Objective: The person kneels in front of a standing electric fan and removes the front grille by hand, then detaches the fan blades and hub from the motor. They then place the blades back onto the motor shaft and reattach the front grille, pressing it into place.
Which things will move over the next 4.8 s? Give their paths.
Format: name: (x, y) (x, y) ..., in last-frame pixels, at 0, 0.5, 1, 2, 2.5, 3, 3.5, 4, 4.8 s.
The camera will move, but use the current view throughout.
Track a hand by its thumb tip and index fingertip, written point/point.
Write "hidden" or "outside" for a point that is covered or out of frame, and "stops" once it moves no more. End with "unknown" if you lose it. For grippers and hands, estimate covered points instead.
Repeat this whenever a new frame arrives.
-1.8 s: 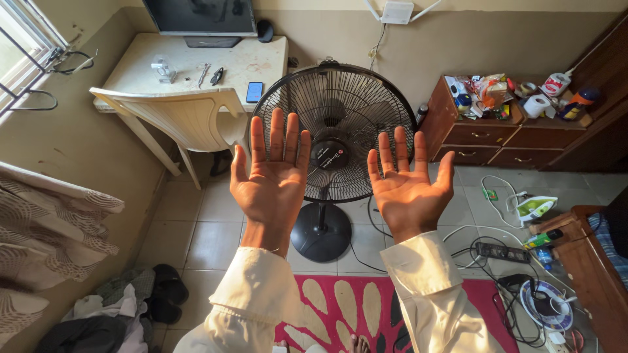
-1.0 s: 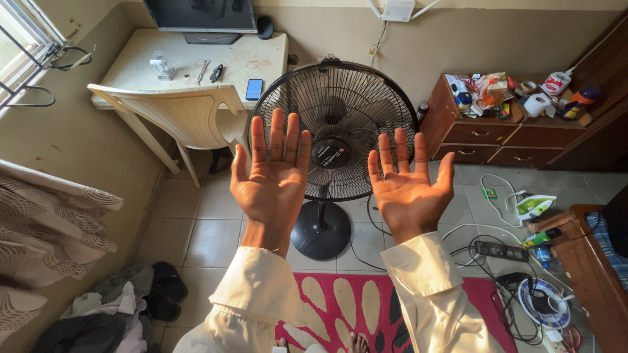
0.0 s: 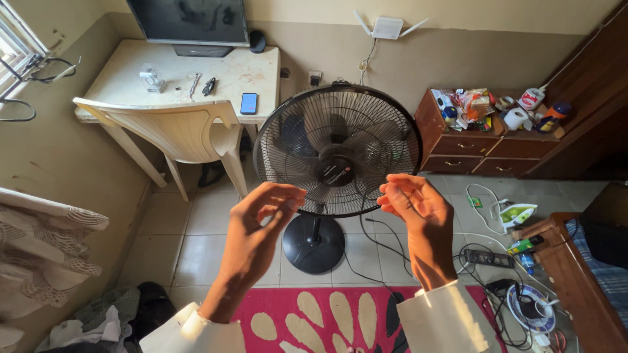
black wire front fan grille: (337, 159) (337, 159) (337, 159) (333, 144) (327, 142) stops
left hand: (294, 201)/(301, 195) (299, 234)/(306, 199) (328, 169)/(314, 104) (311, 95)/(310, 80) (299, 105)/(281, 77) (266, 115)/(260, 111) (267, 116)/(259, 107) (302, 103)/(286, 78) (299, 98)/(289, 84)
right hand: (392, 188)/(389, 179) (357, 215)/(356, 205) (350, 160)/(379, 104) (321, 112)/(335, 55) (342, 112)/(378, 53) (392, 128)/(413, 117) (380, 122)/(418, 101) (340, 112)/(364, 67) (354, 106)/(371, 85)

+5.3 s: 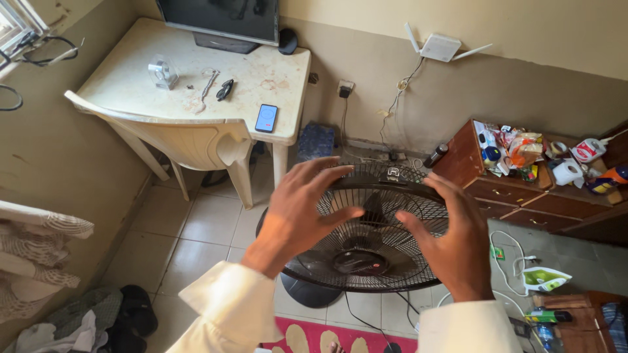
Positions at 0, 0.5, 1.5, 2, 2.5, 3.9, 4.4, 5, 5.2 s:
left hand: (360, 214)/(346, 166) (366, 209)/(358, 175) (399, 203)/(386, 178) (400, 205)/(386, 180) (399, 207)/(385, 182) (394, 205)/(394, 180) (391, 202)/(398, 183) (394, 208)/(396, 185) (386, 209)/(394, 183)
right hand: (400, 217)/(431, 182) (384, 193)/(396, 169) (403, 193)/(396, 175) (403, 196)/(399, 175) (404, 198)/(402, 181) (404, 197)/(407, 180) (402, 197)/(409, 179) (402, 217)/(423, 191) (395, 216)/(405, 179)

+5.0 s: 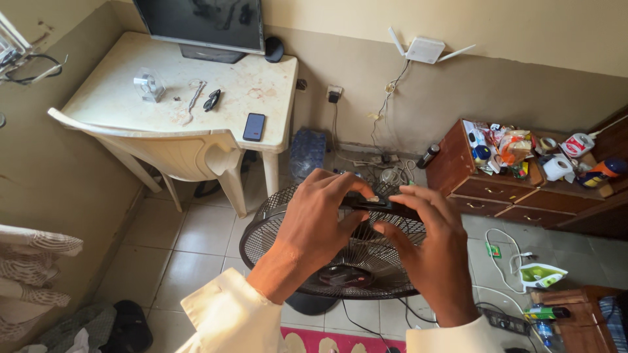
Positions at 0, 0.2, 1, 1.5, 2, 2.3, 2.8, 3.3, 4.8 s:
black wire front fan grille: (351, 257) (350, 258) (347, 256) (344, 258) (342, 257) (343, 258) (342, 258) (339, 261) (350, 267)
left hand: (366, 217)/(367, 193) (360, 217)/(366, 192) (358, 181)/(359, 187) (366, 175)/(347, 191) (368, 179)/(353, 192) (370, 180)/(349, 192) (370, 179)/(347, 195) (371, 180)/(349, 194) (357, 224)/(351, 205)
right hand: (376, 225)/(396, 198) (369, 224)/(378, 186) (362, 223)/(365, 194) (361, 224)/(370, 194) (360, 228)/(373, 195) (362, 230)/(374, 198) (362, 230)/(373, 199) (363, 234)/(368, 202) (376, 247)/(420, 223)

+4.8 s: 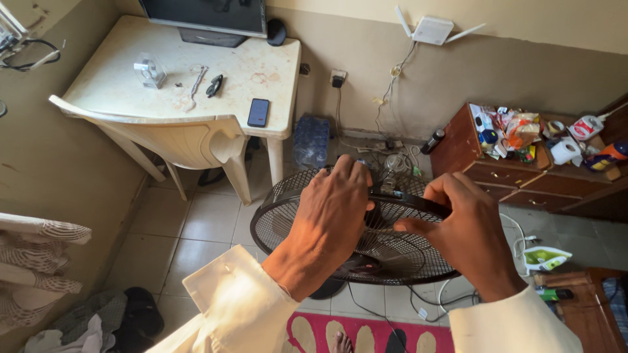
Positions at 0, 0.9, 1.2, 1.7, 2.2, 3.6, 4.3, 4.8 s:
black wire front fan grille: (365, 245) (363, 242) (367, 244) (365, 245) (376, 244) (355, 238) (359, 231) (348, 236)
left hand: (372, 203)/(366, 184) (365, 203)/(362, 183) (366, 204)/(363, 184) (368, 203)/(363, 182) (403, 216)/(413, 182) (451, 276)/(459, 258) (461, 288)/(463, 281) (477, 305)/(471, 293)
right hand: (391, 225)/(435, 201) (416, 237)/(458, 226) (418, 236)/(462, 230) (416, 240)/(458, 226) (435, 250)/(472, 242) (424, 276)/(450, 271) (427, 277)/(446, 282) (428, 281)/(449, 282)

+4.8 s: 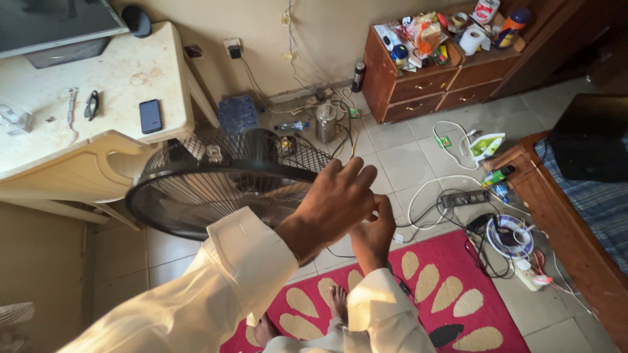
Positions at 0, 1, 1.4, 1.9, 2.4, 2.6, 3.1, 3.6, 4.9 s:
black wire front fan grille: (240, 201) (260, 211) (246, 209) (202, 217) (190, 216) (187, 217) (182, 219) (211, 199) (283, 187)
left hand: (371, 215)/(362, 206) (169, 217)/(128, 206) (174, 216)/(130, 210) (178, 208)/(134, 203) (175, 210)/(134, 211) (177, 210)/(134, 212) (177, 214)/(133, 218) (182, 211)/(138, 215) (183, 212)/(154, 220)
right hand: (344, 210)/(362, 203) (350, 208)/(369, 185) (319, 188)/(350, 152) (191, 200)/(164, 168) (188, 193)/(168, 167) (185, 197)/(165, 170) (180, 210)/(146, 175) (281, 161)/(299, 121) (338, 199)/(316, 208)

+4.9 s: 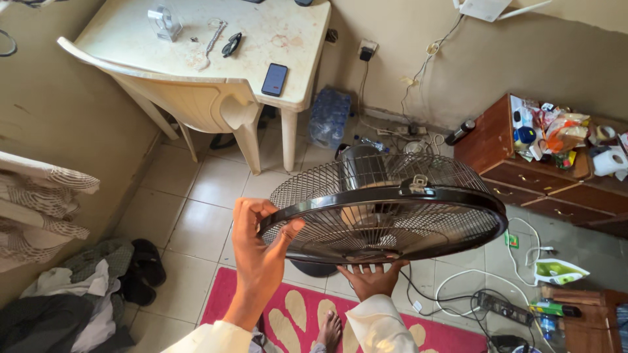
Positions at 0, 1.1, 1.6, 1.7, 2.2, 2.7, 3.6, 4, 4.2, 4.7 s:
black wire front fan grille: (378, 230) (363, 215) (377, 225) (405, 230) (379, 238) (373, 239) (379, 244) (382, 242) (373, 240) (375, 245)
left hand: (304, 221)/(275, 215) (483, 212)/(475, 213) (489, 229)/(482, 218) (487, 233)/(479, 223) (485, 252)/(473, 241) (477, 245)/(477, 238) (430, 231)/(402, 191) (431, 228)/(403, 187) (399, 222)/(394, 180) (346, 210)/(318, 186)
right hand: (410, 262)/(377, 251) (411, 261)/(378, 244) (409, 266)/(378, 248) (417, 269)/(390, 250) (451, 246)/(492, 236) (468, 243)/(491, 239) (467, 239)/(496, 234) (443, 224)/(472, 209) stops

